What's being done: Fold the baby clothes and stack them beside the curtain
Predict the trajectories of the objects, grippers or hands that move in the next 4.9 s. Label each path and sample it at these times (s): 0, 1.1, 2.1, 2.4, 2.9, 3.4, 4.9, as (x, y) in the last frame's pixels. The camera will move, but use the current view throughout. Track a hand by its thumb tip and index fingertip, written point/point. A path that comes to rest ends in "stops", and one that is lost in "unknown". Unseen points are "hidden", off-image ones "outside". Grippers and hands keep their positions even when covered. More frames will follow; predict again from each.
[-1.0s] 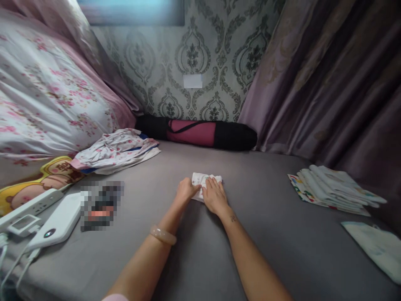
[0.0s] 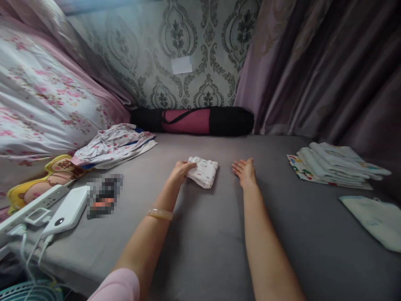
left hand: (198, 164)/(195, 165) (213, 162)/(214, 158) (208, 162)/(207, 157) (211, 168)/(208, 161) (194, 162)/(195, 158) (196, 164)/(194, 161) (202, 162)/(209, 158)
right hand: (252, 159)/(239, 157) (245, 159)/(233, 160) (242, 159)/(231, 162) (241, 159)/(230, 162) (211, 165)/(209, 160) (204, 171)/(210, 162) (217, 166)/(214, 169)

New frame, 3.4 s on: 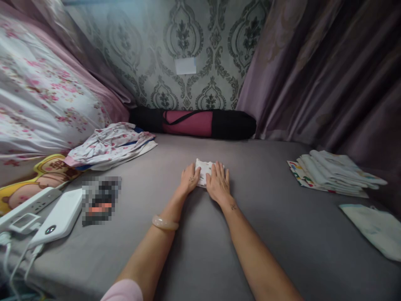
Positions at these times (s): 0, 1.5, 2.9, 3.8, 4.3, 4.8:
folded white printed baby garment: (207, 174) (210, 174) (397, 228) hidden hidden hidden
left hand: (199, 169)/(197, 165) (208, 167)/(214, 163) (219, 185)/(222, 184) (224, 183)/(224, 184) (221, 180)/(220, 180) (213, 183)/(212, 183)
right hand: (208, 176)/(213, 166) (222, 172)/(218, 174) outside/(397, 216) unknown

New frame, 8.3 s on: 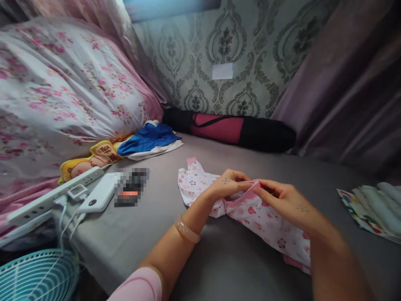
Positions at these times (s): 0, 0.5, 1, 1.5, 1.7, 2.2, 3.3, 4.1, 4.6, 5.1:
pink patterned long-sleeve baby shirt: (247, 209) (247, 208) (260, 203) (267, 200) (263, 204) (265, 209) (265, 204) (267, 201) (250, 180) (260, 157)
left hand: (261, 186)/(253, 189) (246, 170)/(249, 187) (234, 189)/(229, 181) (219, 181)/(225, 183) (216, 179)/(221, 179) (248, 188)/(243, 191) (232, 166)/(232, 164) (180, 93)/(198, 99) (239, 86)/(234, 89) (244, 107)/(235, 112)
right hand: (254, 187)/(247, 183) (260, 184)/(258, 186) (283, 172)/(281, 176) (295, 171)/(293, 175) (289, 175)/(287, 178) (284, 178)/(283, 180) (293, 179)/(284, 181) unknown

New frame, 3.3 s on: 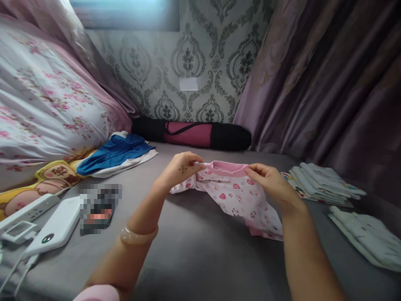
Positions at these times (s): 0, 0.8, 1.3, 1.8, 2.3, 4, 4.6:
pink patterned long-sleeve baby shirt: (232, 192) (224, 194) (219, 177) (226, 156) (223, 155) (230, 214) (214, 234)
left hand: (204, 167)/(203, 166) (152, 116)/(168, 119) (199, 106)/(196, 107) (205, 120)/(200, 124) (213, 116)/(206, 126) (192, 134)/(189, 137) (202, 176)/(199, 177)
right hand: (245, 170)/(242, 172) (261, 115)/(250, 108) (278, 109)/(277, 100) (255, 130)/(257, 132) (249, 132)/(251, 135) (287, 137)/(274, 138) (233, 181)/(233, 183)

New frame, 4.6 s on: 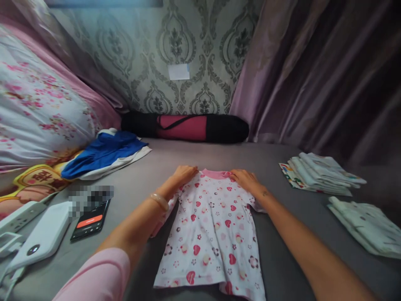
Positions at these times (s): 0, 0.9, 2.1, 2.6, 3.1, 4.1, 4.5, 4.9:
pink patterned long-sleeve baby shirt: (212, 230) (210, 211) stops
left hand: (198, 172)/(195, 173) (198, 161)/(197, 161) (235, 174)/(240, 174) (246, 182)/(243, 175) (249, 186)/(245, 177) stops
right hand: (230, 175)/(230, 177) (229, 165)/(230, 164) (288, 219)/(287, 218) (310, 202)/(303, 201) (276, 179)/(273, 183) (244, 169)/(244, 170) (255, 173)/(257, 173) (273, 184)/(278, 185)

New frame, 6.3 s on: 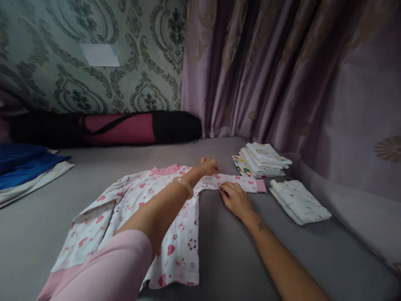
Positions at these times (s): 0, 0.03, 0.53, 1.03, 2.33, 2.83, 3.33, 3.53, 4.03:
pink patterned long-sleeve baby shirt: (162, 222) (162, 221) (163, 223) (162, 222) (153, 214) (159, 223) (144, 231) (143, 230) (138, 234)
left hand: (216, 172)/(217, 174) (216, 172)/(217, 174) (218, 174)/(217, 176) (218, 170)/(218, 170) (230, 172)/(228, 172) (195, 177)/(197, 169) outside outside/(71, 283) outside/(73, 294)
right hand: (222, 191)/(218, 190) (221, 191)/(218, 191) (224, 189)/(220, 191) (225, 192)/(221, 191) (239, 184)/(239, 180) (247, 183)/(246, 178) (205, 256)/(204, 245) (193, 282)/(190, 254) (206, 265)/(198, 260)

